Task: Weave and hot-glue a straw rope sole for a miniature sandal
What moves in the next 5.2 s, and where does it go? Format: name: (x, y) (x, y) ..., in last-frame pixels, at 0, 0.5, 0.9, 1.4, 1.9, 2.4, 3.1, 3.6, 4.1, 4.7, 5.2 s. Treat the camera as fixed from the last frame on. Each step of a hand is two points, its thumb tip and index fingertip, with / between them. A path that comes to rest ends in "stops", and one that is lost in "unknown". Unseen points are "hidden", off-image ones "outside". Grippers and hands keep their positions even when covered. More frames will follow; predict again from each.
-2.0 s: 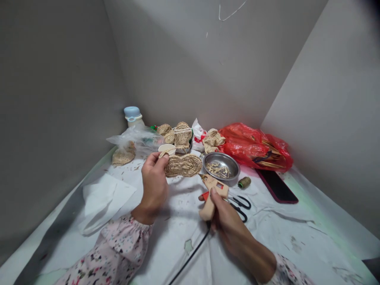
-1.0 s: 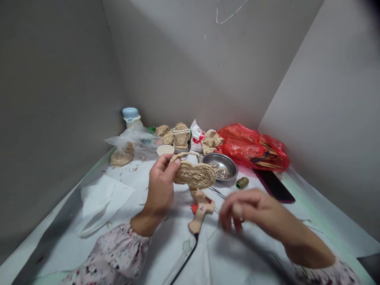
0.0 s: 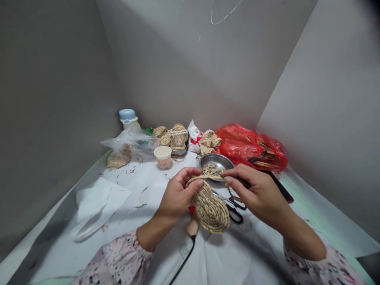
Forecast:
woven straw rope sole: (208, 206) (208, 203) (206, 201) (203, 197) (200, 192) (202, 188) (197, 190) stops
left hand: (206, 181)/(202, 175) (203, 179)/(205, 175) (202, 176)/(203, 173) (199, 175)/(199, 171) (194, 168)/(188, 167) (201, 174)/(200, 169) (200, 176)/(197, 171) (200, 177)/(197, 172) (202, 179)/(198, 174) (204, 178)/(197, 172) (204, 181)/(196, 176)
right hand: (228, 179)/(221, 180) (223, 190)/(217, 193) (219, 195)/(212, 195) (212, 201)/(210, 192) (211, 192)/(206, 181) (214, 184)/(210, 176) (215, 186)/(207, 174) (214, 186)/(204, 180) (214, 187)/(207, 188) (214, 190)/(203, 187) (208, 193)/(205, 189)

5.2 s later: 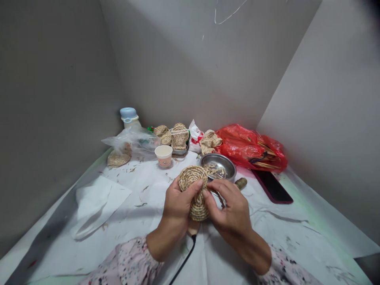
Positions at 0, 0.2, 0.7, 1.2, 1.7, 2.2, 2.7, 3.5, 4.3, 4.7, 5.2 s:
woven straw rope sole: (195, 192) (198, 191) (203, 187) (206, 186) (202, 188) (205, 186) (210, 184) (209, 185) (207, 185) (204, 191) (203, 192)
left hand: (205, 181)/(197, 176) (207, 181)/(197, 175) (198, 177)/(201, 172) (213, 185)/(207, 177) (206, 178)/(202, 171) (202, 172)/(202, 171) (205, 177)/(204, 172) (210, 188)/(209, 183) (207, 181)/(207, 174) (209, 185)/(208, 181) (205, 185)/(206, 182)
right hand: (209, 193)/(205, 189) (205, 198)/(208, 189) (197, 200)/(213, 182) (208, 195)/(215, 175) (208, 197)/(209, 178) (212, 193)/(209, 176) (218, 190)/(213, 174) (218, 191)/(212, 175) (217, 191)/(209, 176) (214, 195)/(206, 179) (212, 193)/(205, 180)

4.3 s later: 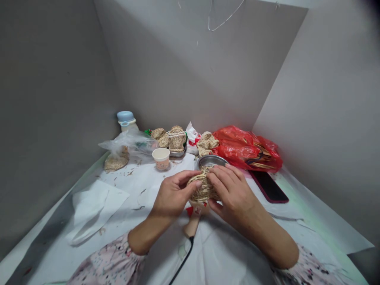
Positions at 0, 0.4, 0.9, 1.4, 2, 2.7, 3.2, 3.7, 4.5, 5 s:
woven straw rope sole: (203, 187) (200, 193) (199, 193) (196, 176) (208, 180) (206, 187) (206, 191) (208, 184) (208, 184) (209, 187)
left hand: (203, 183)/(203, 176) (205, 186)/(204, 183) (202, 187)/(203, 184) (192, 172)/(188, 164) (198, 176)/(196, 181) (200, 190)/(197, 197) (200, 193)/(196, 199) (202, 184)/(202, 192) (204, 200)/(202, 180) (202, 201)/(201, 184)
right hand: (214, 192)/(205, 177) (211, 196)/(202, 181) (208, 194)/(202, 182) (208, 192)/(210, 182) (215, 182)/(212, 190) (209, 184)/(203, 190) (207, 189)/(200, 192) (209, 185)/(203, 187) (205, 192)/(192, 191) (204, 188)/(201, 191)

